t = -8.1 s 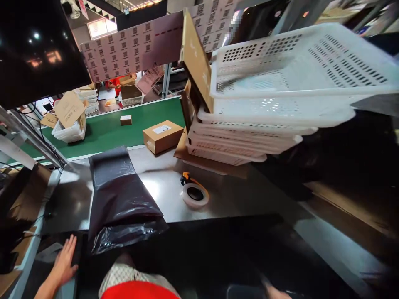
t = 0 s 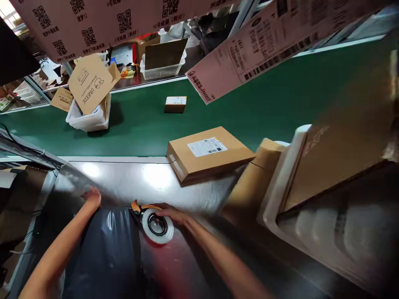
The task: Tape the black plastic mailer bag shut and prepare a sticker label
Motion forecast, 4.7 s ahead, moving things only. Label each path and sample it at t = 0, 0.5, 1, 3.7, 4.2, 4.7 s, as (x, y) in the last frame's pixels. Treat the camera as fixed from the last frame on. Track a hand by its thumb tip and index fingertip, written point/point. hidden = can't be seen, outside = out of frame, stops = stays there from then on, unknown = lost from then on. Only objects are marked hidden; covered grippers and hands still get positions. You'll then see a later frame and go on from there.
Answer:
black plastic mailer bag: hidden hidden (108, 249) (108, 211) (112, 205) (118, 197)
tape roll with orange dispenser: (156, 225) (211, 298) hidden hidden hidden (176, 232)
right hand: (156, 216)/(146, 211) (209, 275)/(191, 256) unknown

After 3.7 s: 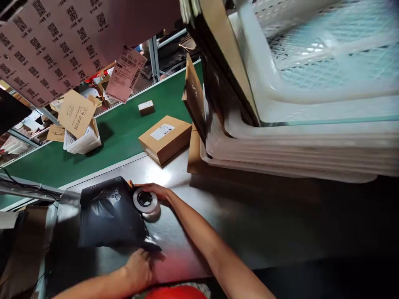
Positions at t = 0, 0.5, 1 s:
black plastic mailer bag: (111, 216) (112, 206) (113, 194)

